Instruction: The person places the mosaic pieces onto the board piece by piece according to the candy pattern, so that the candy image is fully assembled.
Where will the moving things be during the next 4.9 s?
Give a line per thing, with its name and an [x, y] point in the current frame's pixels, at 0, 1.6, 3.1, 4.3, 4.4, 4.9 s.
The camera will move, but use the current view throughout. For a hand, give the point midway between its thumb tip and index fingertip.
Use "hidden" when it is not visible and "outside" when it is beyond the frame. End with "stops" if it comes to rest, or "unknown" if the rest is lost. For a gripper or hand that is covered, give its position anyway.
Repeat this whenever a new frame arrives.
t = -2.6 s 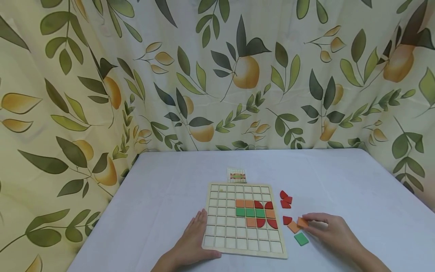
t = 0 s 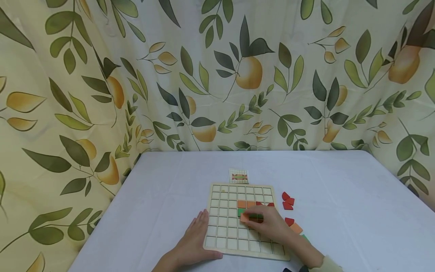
right hand: [250, 218] [248, 221] [278, 220] [292, 220] [291, 220] [289, 216]

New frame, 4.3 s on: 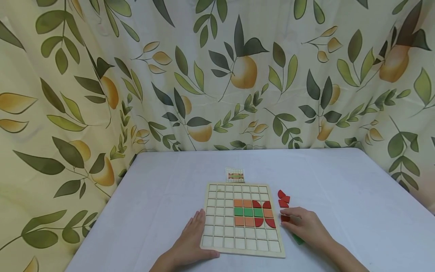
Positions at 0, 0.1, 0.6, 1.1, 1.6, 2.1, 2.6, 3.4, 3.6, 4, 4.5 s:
red quarter-circle tile: [285, 219] [285, 218] [284, 214] [286, 212] [290, 212] [293, 213] [292, 215] [288, 214] [283, 212] [266, 210] [250, 206]
right hand: [287, 217] [287, 218] [285, 213] [288, 211] [293, 213] [297, 212] [296, 216] [293, 214] [288, 212] [271, 209] [255, 206]

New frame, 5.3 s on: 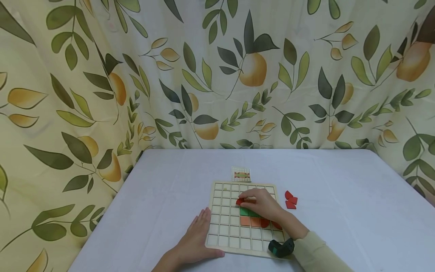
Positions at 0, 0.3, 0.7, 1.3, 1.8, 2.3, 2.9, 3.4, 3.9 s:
right hand: [246, 201] [244, 200] [242, 201] [241, 202] [241, 202] [250, 204] [273, 213] [289, 217] [305, 224]

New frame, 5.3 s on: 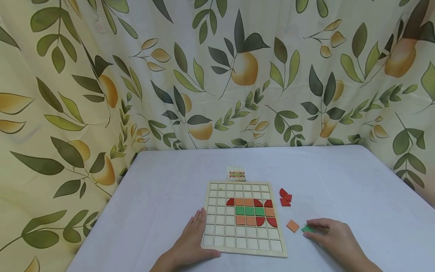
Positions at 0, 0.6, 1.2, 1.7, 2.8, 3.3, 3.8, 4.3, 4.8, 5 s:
green square tile: [308, 230] [308, 227] [296, 221] [279, 217] [249, 214] [237, 211] [230, 210] stops
right hand: [312, 230] [314, 229] [301, 222] [284, 217] [254, 214] [242, 211] [236, 208] stops

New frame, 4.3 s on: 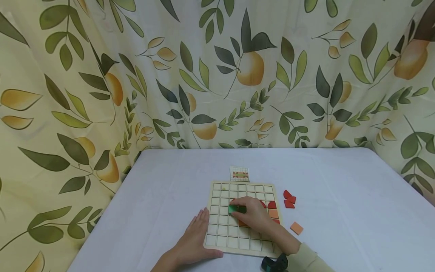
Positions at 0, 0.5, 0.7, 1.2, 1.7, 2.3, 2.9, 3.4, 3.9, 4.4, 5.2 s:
right hand: [238, 208] [238, 210] [238, 211] [239, 211] [239, 212] [249, 209] [265, 208] [281, 205] [291, 204] [292, 204] [295, 212]

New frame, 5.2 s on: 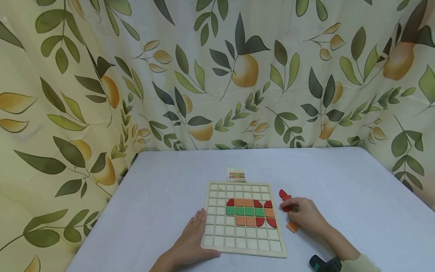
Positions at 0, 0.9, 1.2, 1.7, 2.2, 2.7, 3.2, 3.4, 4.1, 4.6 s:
red quarter-circle tile: [287, 208] [288, 209] [288, 208] [285, 207] [271, 209] [258, 211] [244, 212] [238, 215] [231, 217] [229, 218]
right hand: [290, 210] [293, 208] [291, 208] [289, 208] [274, 208] [261, 210] [247, 213] [241, 214] [234, 217] [234, 218]

